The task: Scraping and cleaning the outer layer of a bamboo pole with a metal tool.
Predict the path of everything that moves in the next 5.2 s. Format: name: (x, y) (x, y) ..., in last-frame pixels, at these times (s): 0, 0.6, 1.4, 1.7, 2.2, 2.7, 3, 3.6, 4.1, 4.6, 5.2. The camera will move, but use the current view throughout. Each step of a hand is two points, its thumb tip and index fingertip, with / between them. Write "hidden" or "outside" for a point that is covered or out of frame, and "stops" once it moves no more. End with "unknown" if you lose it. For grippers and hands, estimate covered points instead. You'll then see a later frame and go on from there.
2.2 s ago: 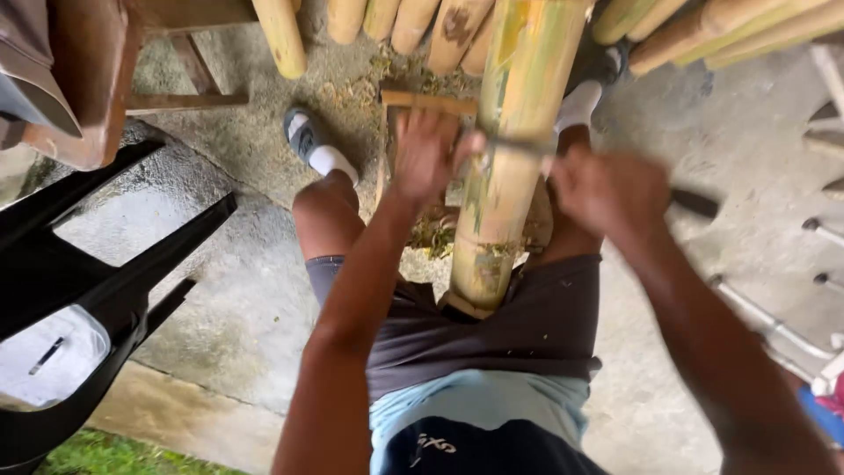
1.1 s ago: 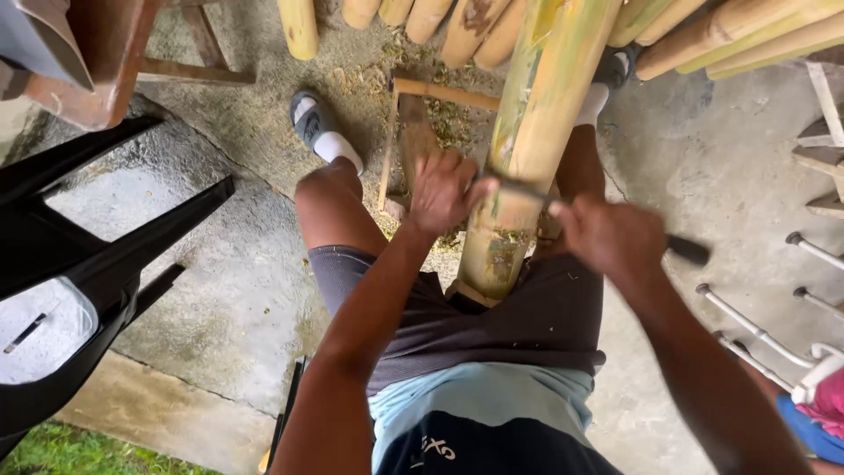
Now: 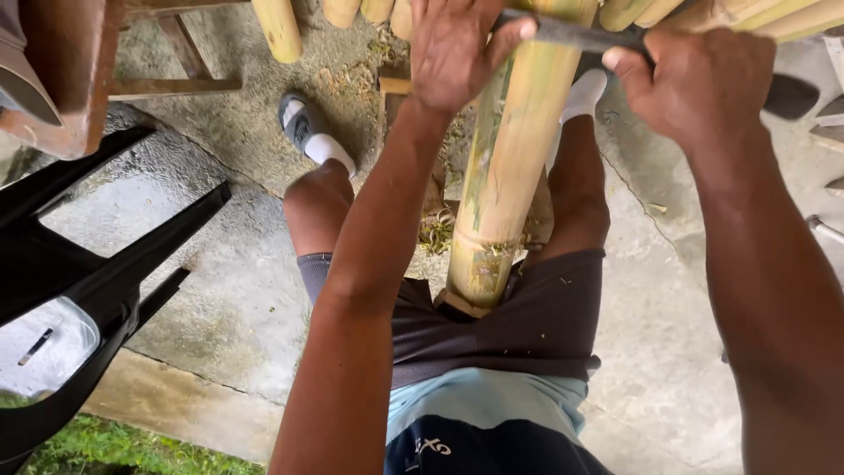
machete with black handle: (607, 44) (528, 238) (553, 206) (538, 287) (559, 102) (583, 44) (552, 181) (558, 244) (599, 51) (616, 51) (519, 190)
thick partly scraped bamboo pole: (517, 145) (517, 145) (517, 145) (517, 145) (517, 145) (517, 145) (517, 145) (517, 145) (506, 168) (493, 168) (481, 149)
right hand: (621, 68)/(664, 78) (528, 245)/(561, 258) (547, 214)/(579, 223) (541, 289)/(567, 292) (563, 119)/(600, 128) (590, 78)/(628, 88) (567, 176)/(582, 171) (607, 241)/(626, 236) (537, 164)/(554, 178) (553, 148)/(545, 156) (549, 234)/(574, 233)

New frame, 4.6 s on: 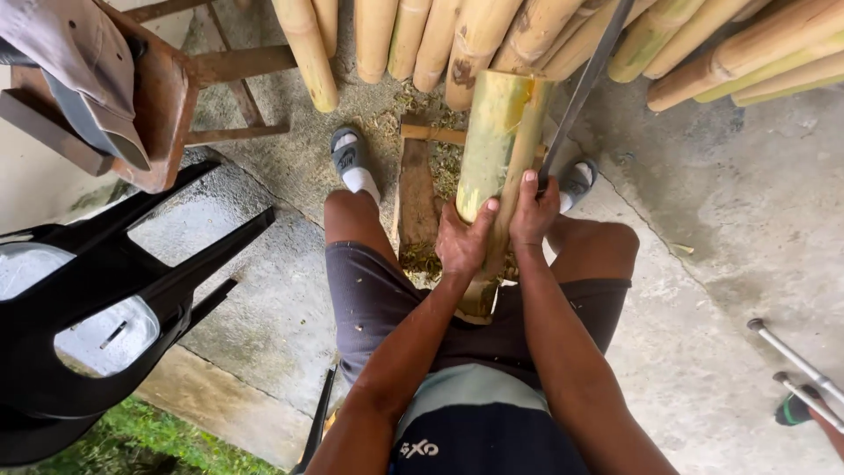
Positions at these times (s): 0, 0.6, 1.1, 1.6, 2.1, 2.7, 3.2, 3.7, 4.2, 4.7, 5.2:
machete with black handle: (585, 86) (500, 207) (494, 292) (491, 249) (523, 97) (500, 248) (499, 253) (521, 80) (530, 69) (482, 264) (500, 193)
thick partly scraped bamboo pole: (494, 191) (483, 173) stops
left hand: (499, 201)/(455, 197) (460, 262)/(431, 222) (437, 281)/(418, 277) (446, 216)/(426, 219) (442, 62)/(431, 81) (428, 232)/(421, 239) (434, 245)/(427, 241) unknown
right hand: (532, 170)/(531, 178) (528, 248)/(555, 248) (527, 298)/(542, 296) (537, 242)/(539, 236) (574, 105)/(577, 103) (541, 252)/(553, 250) (546, 257)/(554, 252) (583, 91)/(589, 89) (585, 101)/(595, 93) (524, 257)/(532, 257) (544, 192)/(552, 191)

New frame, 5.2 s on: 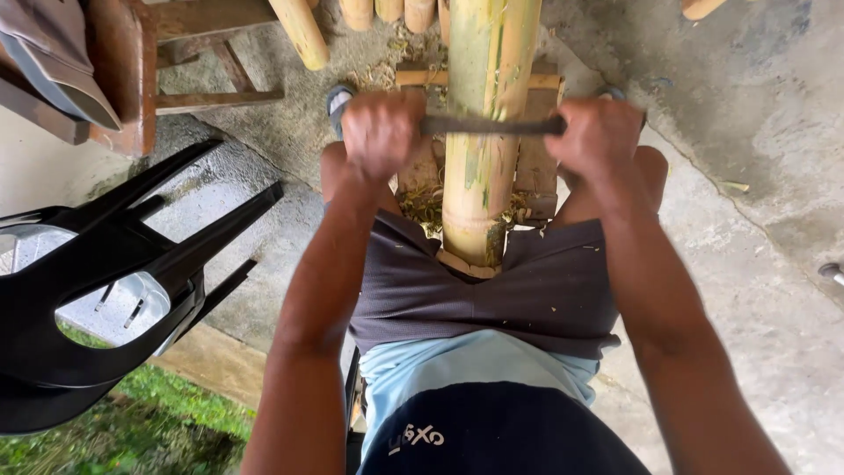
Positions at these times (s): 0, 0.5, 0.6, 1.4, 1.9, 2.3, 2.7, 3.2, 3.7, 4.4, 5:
machete with black handle: (498, 127) outside (504, 7) outside (487, 177) (497, 46) (494, 44) (482, 134) outside (491, 142) outside
left hand: (422, 105)/(406, 118) outside outside outside (427, 150)/(409, 161) (424, 13)/(403, 42) (425, 28)/(399, 48) (429, 105)/(403, 124) outside (434, 119)/(419, 120) outside
right hand: (551, 122)/(561, 119) outside outside outside (541, 171)/(547, 166) (555, 53)/(565, 49) (559, 59)/(571, 59) (536, 143)/(544, 139) outside (538, 151)/(543, 147) (562, 28)/(576, 21)

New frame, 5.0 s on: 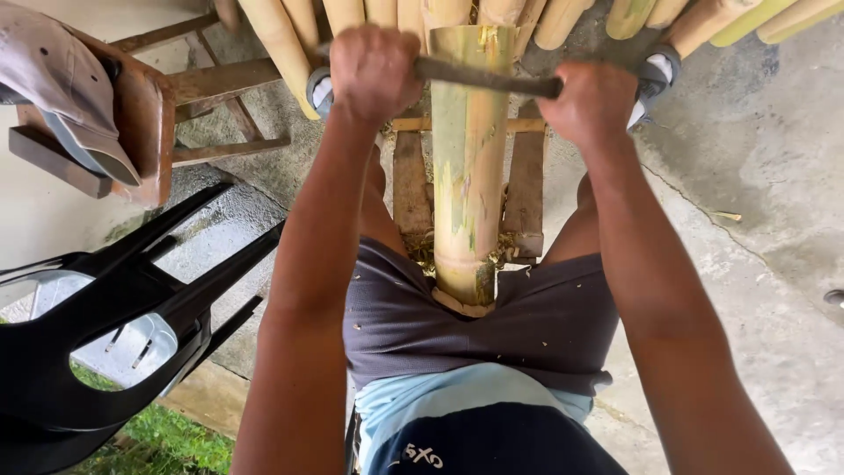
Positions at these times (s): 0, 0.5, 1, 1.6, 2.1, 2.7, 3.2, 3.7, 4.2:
machete with black handle: (485, 79) (484, 46) (483, 43) (481, 70) (478, 67) (481, 33) (481, 87) (480, 36) (474, 102)
left hand: (418, 57)/(393, 79) (400, 16)/(396, 31) unknown
right hand: (540, 97)/(553, 90) (538, 72)/(547, 65) (540, 63)/(553, 62) (535, 91)/(551, 90) (531, 90)/(546, 88) (527, 91)/(540, 85) (530, 113)/(534, 107) (528, 98)/(536, 96) (523, 121)/(528, 119)

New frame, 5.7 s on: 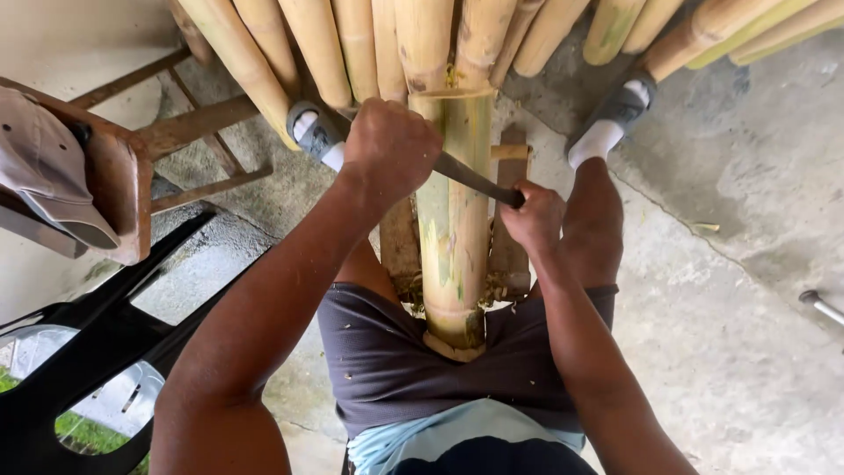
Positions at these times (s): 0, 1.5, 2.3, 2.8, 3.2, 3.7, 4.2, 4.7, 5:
machete with black handle: (459, 172) (462, 81) (473, 315) (472, 243) (472, 307) (464, 219) (471, 108) (476, 314) (476, 308)
left hand: (412, 151)/(395, 155) (380, 76)/(374, 87) (413, 311)/(405, 313) (404, 231)/(393, 237) (415, 305)/(400, 304) (402, 211)/(385, 228) unknown
right hand: (505, 192)/(509, 188) (532, 93)/(543, 90) (522, 309)/(531, 308) (525, 236)/(536, 235) (520, 298)/(529, 295) (520, 212)/(529, 211) (529, 138)/(538, 124) (527, 310)/(537, 304) (529, 306)/(534, 300)

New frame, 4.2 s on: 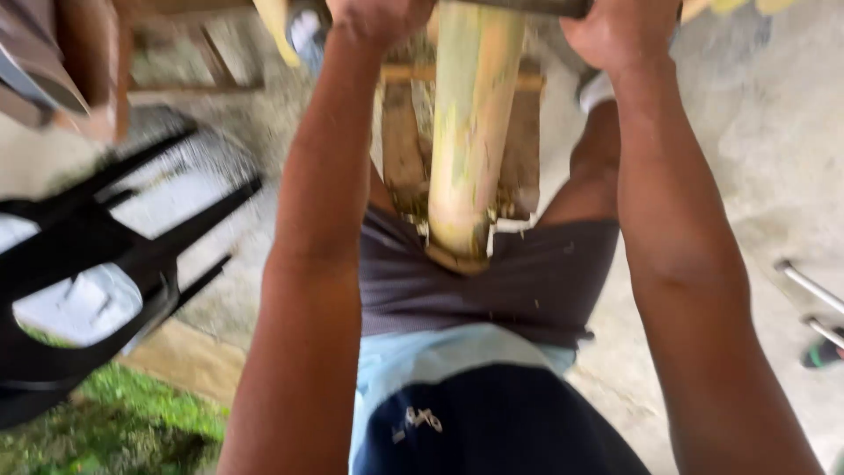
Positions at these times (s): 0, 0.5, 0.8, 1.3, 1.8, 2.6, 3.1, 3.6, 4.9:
machete with black handle: (521, 4) (491, 235) (492, 228) (529, 20) (519, 49) (508, 149) (514, 90) (522, 18) (502, 237)
right hand: (576, 46)/(589, 29) (542, 239)/(554, 233) (544, 236)/(552, 228) (590, 46)/(607, 40) (586, 70)/(595, 62) (567, 152)/(582, 156) unknown

